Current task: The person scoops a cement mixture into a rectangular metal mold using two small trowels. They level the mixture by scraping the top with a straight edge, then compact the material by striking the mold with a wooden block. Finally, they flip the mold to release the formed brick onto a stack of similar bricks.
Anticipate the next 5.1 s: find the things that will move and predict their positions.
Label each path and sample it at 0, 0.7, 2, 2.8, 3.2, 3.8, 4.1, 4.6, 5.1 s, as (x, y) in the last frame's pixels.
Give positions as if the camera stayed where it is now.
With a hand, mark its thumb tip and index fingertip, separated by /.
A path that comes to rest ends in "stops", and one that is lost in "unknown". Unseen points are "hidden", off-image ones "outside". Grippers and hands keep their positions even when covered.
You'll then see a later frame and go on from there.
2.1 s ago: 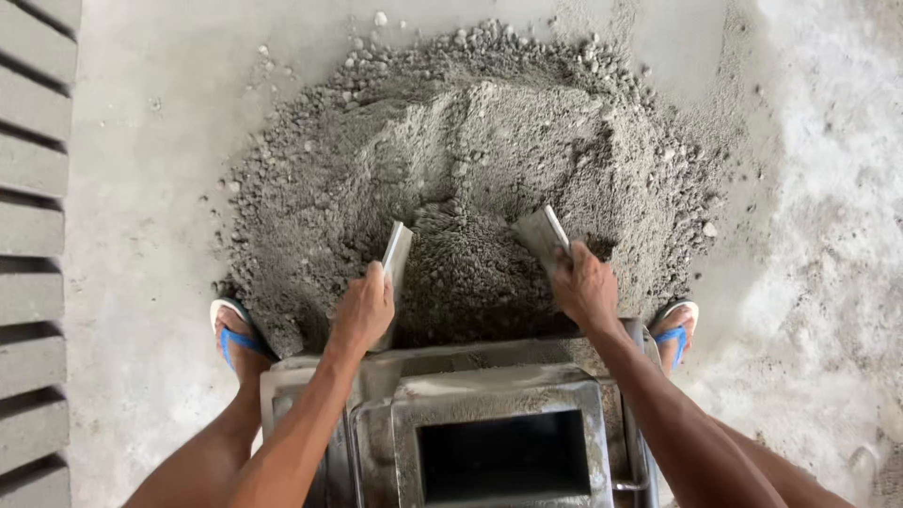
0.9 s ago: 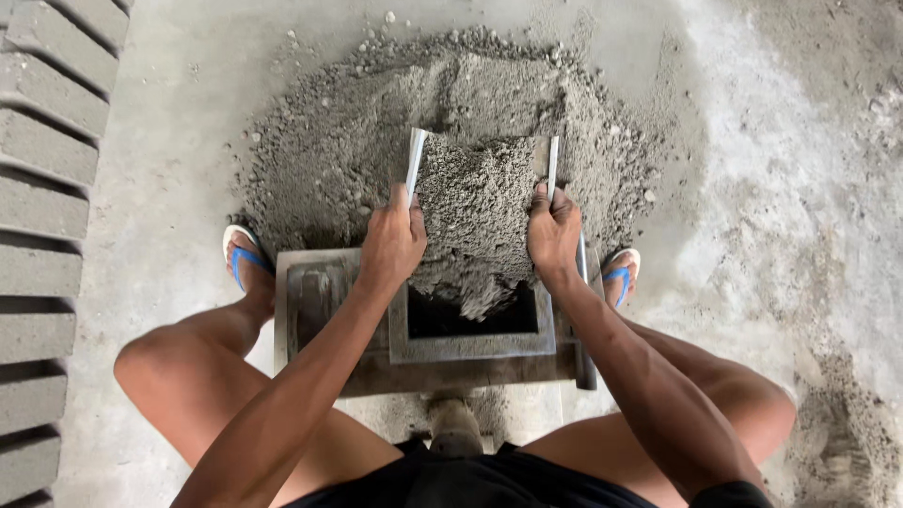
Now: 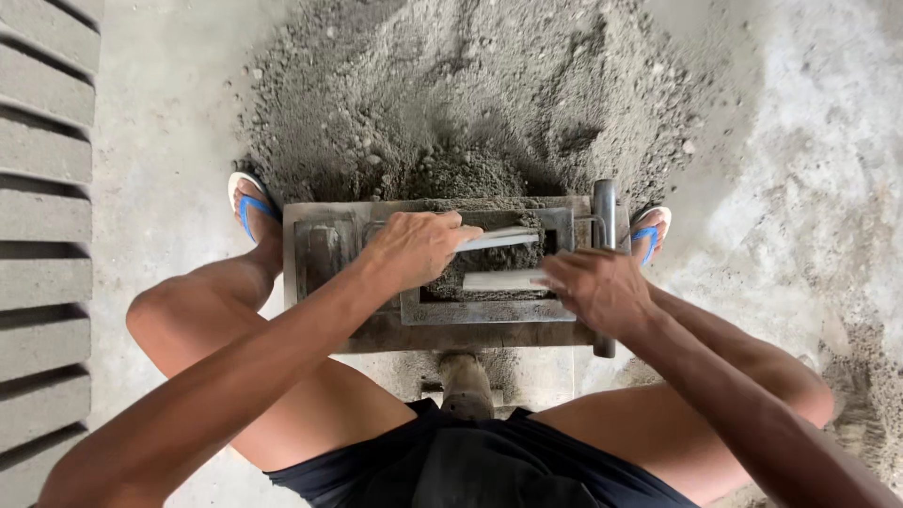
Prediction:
worn metal scraper blade: (487, 240) (416, 113) (432, 219) (471, 214) (465, 210) (436, 230) (494, 259) (356, 293) (493, 107)
worn metal scraper blade: (511, 281) (461, 159) (482, 254) (543, 328) (543, 263) (552, 226) (495, 321) (617, 300) (538, 93)
left hand: (448, 244)/(469, 237) (402, 130)/(400, 120) (417, 272)/(410, 248) (442, 260)/(451, 237) (434, 249)/(447, 231) (455, 295)/(430, 268) (459, 263)/(487, 251) (352, 306)/(345, 296) (470, 137)/(475, 124)
right hand: (557, 292)/(551, 295) (477, 163)/(476, 159) (522, 257)/(492, 254) (582, 321)/(554, 318) (581, 283)/(566, 276) (571, 305)/(560, 276) (546, 314)/(541, 320) (629, 323)/(624, 338) (546, 141)/(558, 124)

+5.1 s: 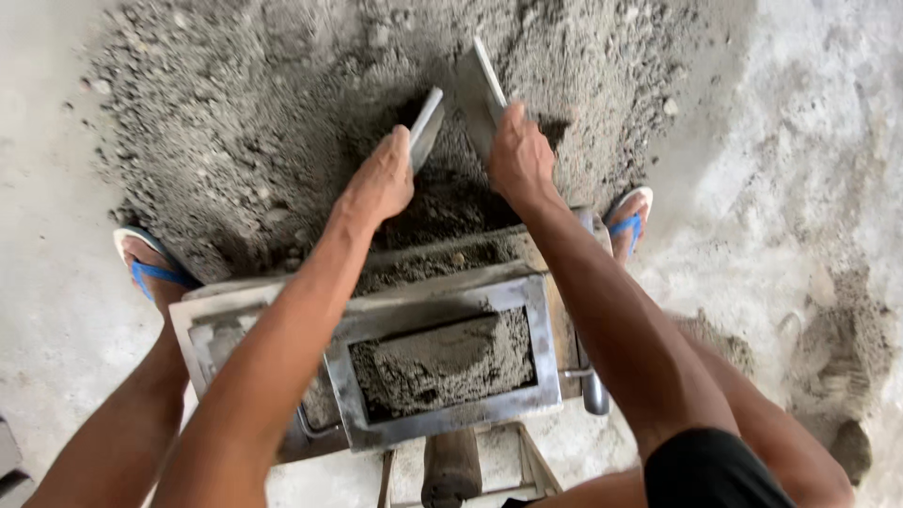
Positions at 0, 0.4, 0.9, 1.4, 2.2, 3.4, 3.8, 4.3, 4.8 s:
worn metal scraper blade: (422, 135) (398, 168) stops
worn metal scraper blade: (480, 96) (498, 137) stops
steel pipe: (590, 332) (590, 332) (590, 332) (590, 332) (590, 332) (707, 353) outside (513, 449) (507, 461)
wooden press block: (226, 474) (226, 474) (226, 474) (226, 474) outside (460, 366) (462, 422) (448, 393) (446, 410)
left hand: (397, 181)/(402, 159) (270, 345)/(272, 387) (270, 386)/(271, 377) outside/(76, 501) outside (547, 391)/(504, 343) (456, 483)/(411, 375) (412, 444)/(388, 368) (414, 439)/(383, 365)
right hand: (500, 160)/(512, 133) (602, 305)/(595, 298) (623, 327)/(601, 330) outside outside (744, 315)/(718, 326) outside (548, 476)/(525, 474) (483, 496)/outside

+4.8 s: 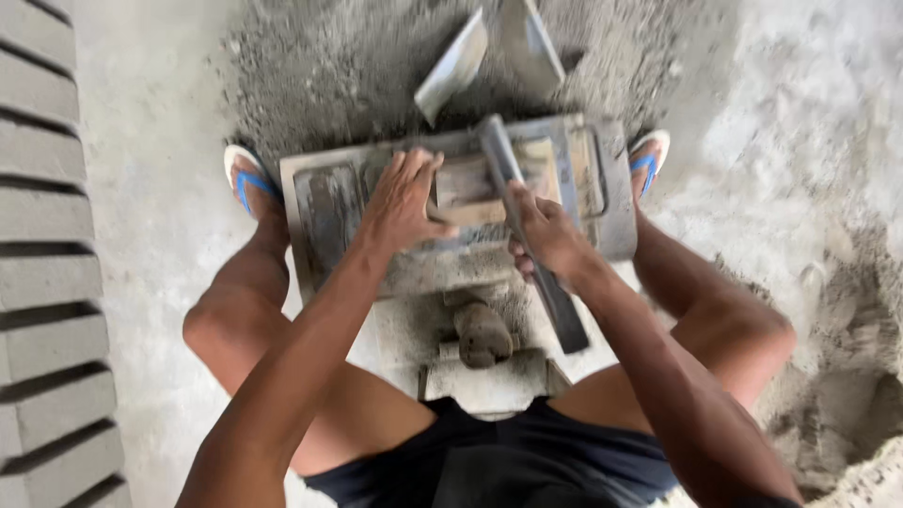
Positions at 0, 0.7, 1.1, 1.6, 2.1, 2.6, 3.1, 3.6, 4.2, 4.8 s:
steel pipe: (533, 234) (521, 241) (543, 233) (577, 142) (582, 159) stops
wooden press block: (487, 186) (473, 190) (474, 177) (474, 184) (423, 128) (283, 339) (297, 371) stops
flat rectangular steel trowel: hidden (779, 348) (779, 348) (779, 348) (779, 348) hidden hidden hidden (750, 353) (709, 388)
left hand: (460, 228)/(440, 157) (466, 228)/(442, 157) (484, 221)/(459, 146) (518, 202)/(508, 156) (434, 183)/(404, 132) (237, 380)/(209, 363) (207, 253)/(177, 240) (517, 236)/(473, 190) (797, 288)/(788, 278) (784, 325)/(774, 320)
right hand: (515, 180)/(509, 226) (518, 193)/(511, 239) (545, 190)/(532, 238) (588, 170)/(574, 157) (432, 177)/(423, 136) (222, 395)/(199, 368) (234, 263)/(186, 230) (488, 181)/(477, 147) (754, 339)/(763, 338) (710, 392)/(718, 393)

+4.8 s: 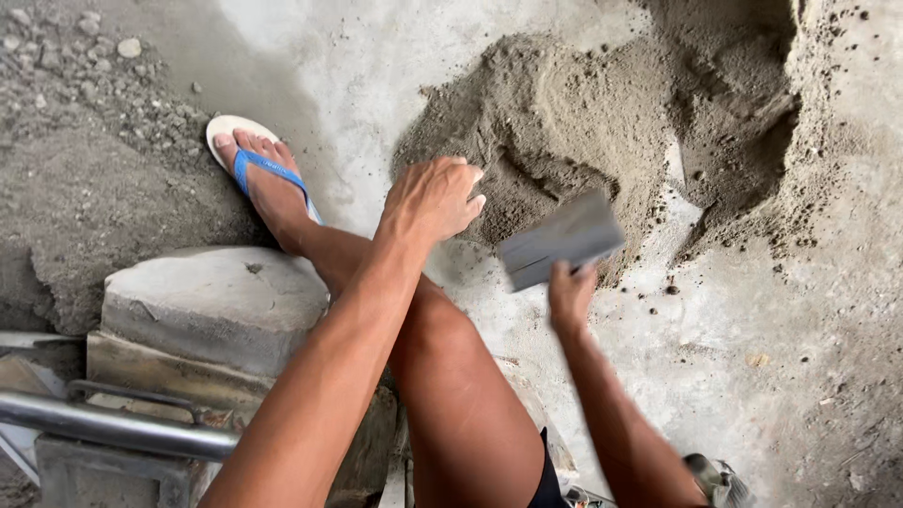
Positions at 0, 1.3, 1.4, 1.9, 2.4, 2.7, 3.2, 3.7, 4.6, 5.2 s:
flat rectangular steel trowel: (562, 240) outside outside outside outside outside outside outside outside (110, 343)
left hand: (478, 203)/(476, 194) outside outside outside outside outside outside outside outside (138, 350)/(130, 342)
right hand: (549, 273)/(563, 253) (192, 442)/(206, 444) outside outside outside outside/(21, 481) outside outside outside/(71, 494) (361, 235)/(343, 110)

